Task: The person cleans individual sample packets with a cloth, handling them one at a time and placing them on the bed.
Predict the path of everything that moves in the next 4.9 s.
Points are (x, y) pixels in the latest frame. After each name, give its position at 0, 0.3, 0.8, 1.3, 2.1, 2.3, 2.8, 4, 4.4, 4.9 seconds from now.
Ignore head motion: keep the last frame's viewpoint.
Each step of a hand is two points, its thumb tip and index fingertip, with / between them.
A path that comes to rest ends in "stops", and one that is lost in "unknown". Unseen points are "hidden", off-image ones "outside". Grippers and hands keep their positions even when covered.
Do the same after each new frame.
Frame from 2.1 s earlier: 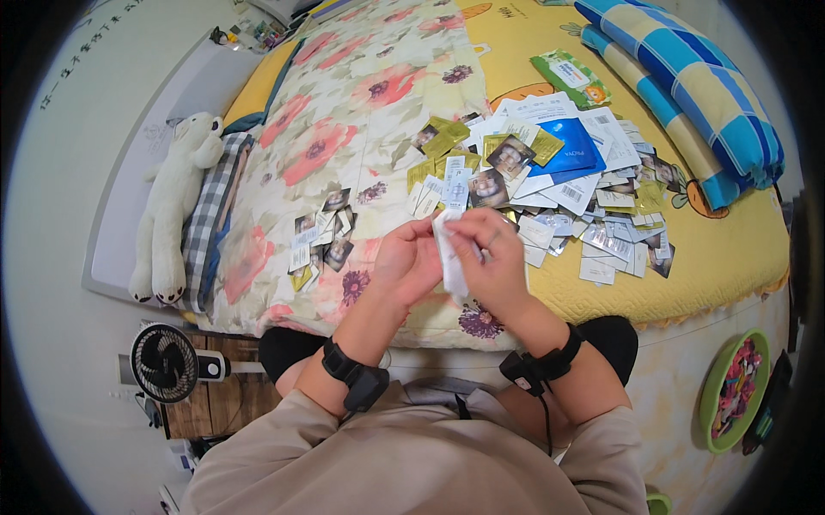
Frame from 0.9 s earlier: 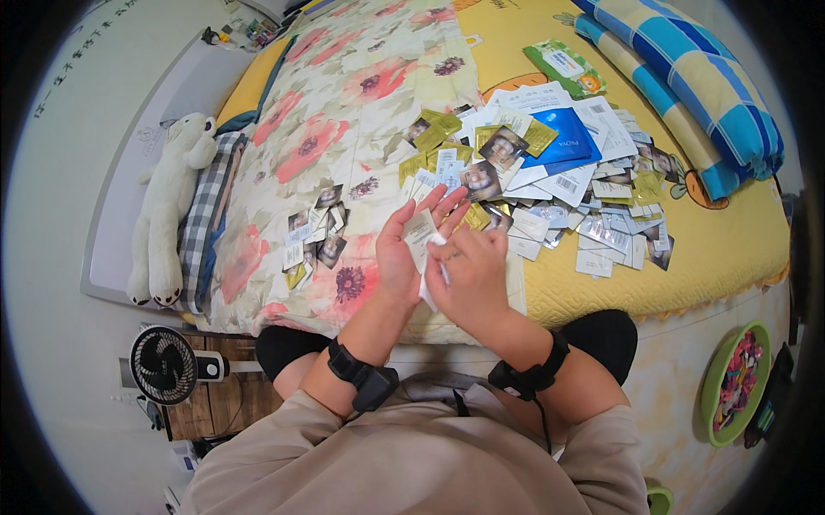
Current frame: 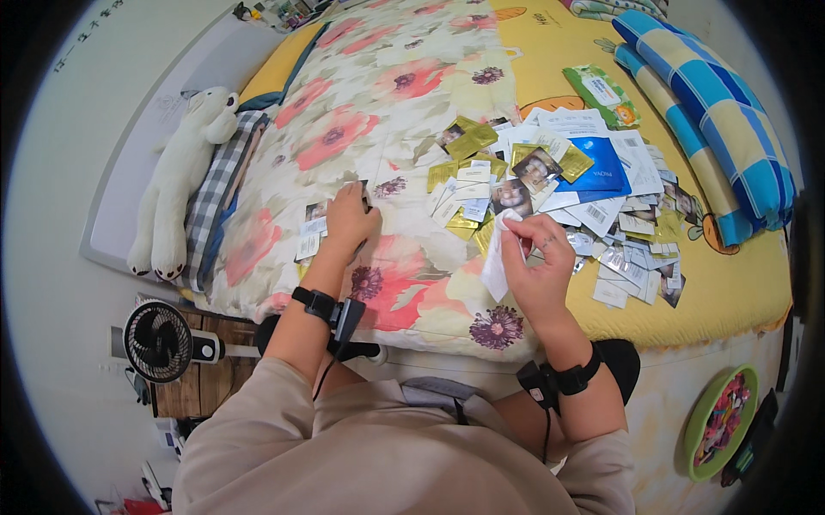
white cleaning cloth: (498, 256) (492, 257) (488, 245) (486, 215) (453, 263) (498, 236) (451, 256) (493, 208) (509, 215) (535, 215)
gold sample packet with portrait: hidden hidden (446, 226) (473, 239) (467, 227) (462, 222) (460, 229) (482, 224) (484, 223) (477, 176)
left hand: (378, 209)/(366, 186) (368, 197)/(355, 193) (434, 218)/(443, 200) (460, 219)/(491, 213) (447, 210)/(485, 205) (438, 200)/(469, 196) (462, 214)/(482, 195) (480, 238)/(497, 228) (471, 231)/(482, 217) (455, 173)/(468, 174)
right hand: (506, 237)/(507, 227) (502, 241)/(501, 232) (497, 232)/(497, 220) (491, 241)/(484, 219) (476, 271)/(460, 267) (515, 244)/(506, 239) (468, 270)/(457, 252) (495, 245)/(497, 208) (511, 239)/(516, 203) (549, 219)/(551, 191)

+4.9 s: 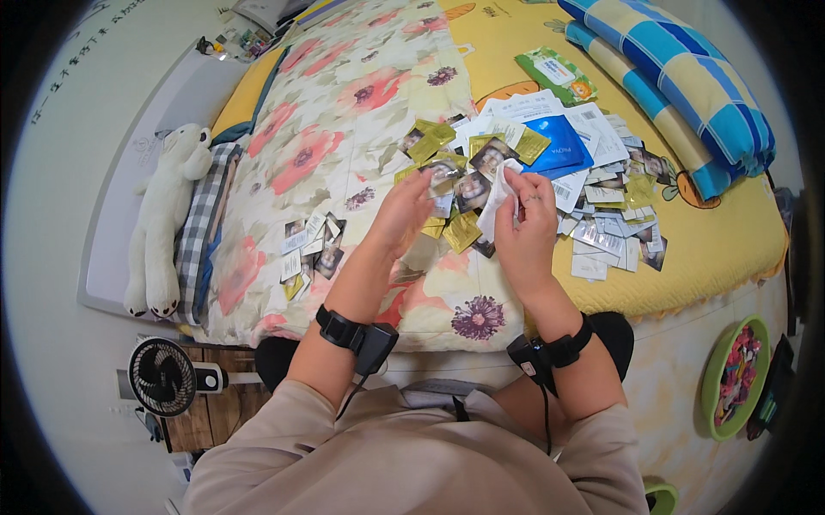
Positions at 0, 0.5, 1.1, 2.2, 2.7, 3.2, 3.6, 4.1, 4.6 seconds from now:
white cleaning cloth: (496, 201) (490, 203) (482, 208) (450, 209) (420, 247) (464, 239) (413, 265) (419, 252) (429, 262)
gold sample packet with portrait: (438, 174) (338, 226) hidden hidden hidden hidden hidden hidden hidden
white sample packet: hidden hidden hidden (439, 241) (422, 222) (419, 225) (412, 234) (419, 261) (414, 241)
left hand: (416, 174)/(430, 173) (348, 234)/(334, 223) (346, 221)/(330, 225) (427, 225)/(444, 219) (396, 201)/(446, 200) (406, 212)/(417, 204) (409, 217)/(443, 211) (417, 216)/(461, 203) (399, 205)/(437, 208)
right hand: (511, 203)/(508, 175) (508, 204)/(502, 178) (500, 210)/(492, 184) (461, 239)/(450, 213) (435, 251)/(420, 234) (470, 233)/(459, 224) (430, 270)/(411, 249) (435, 264)/(420, 239) (435, 272)/(428, 252)

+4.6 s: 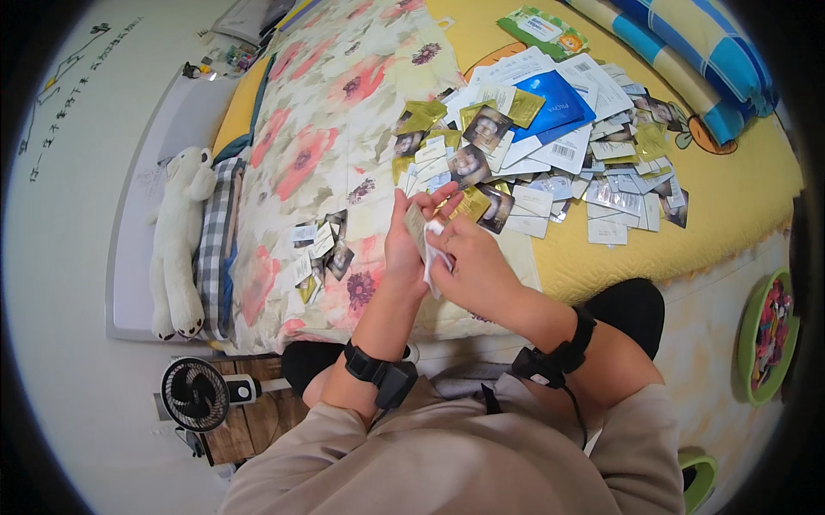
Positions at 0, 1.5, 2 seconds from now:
white cleaning cloth: (434, 248) (510, 214) (550, 203)
white sample packet: (416, 228) (305, 234) (338, 230)
left hand: (396, 192)/(436, 191) (309, 250)/(304, 224) (346, 245)/(341, 222)
right hand: (442, 258)/(432, 237) (513, 205)/(489, 187) (555, 187)/(533, 165)

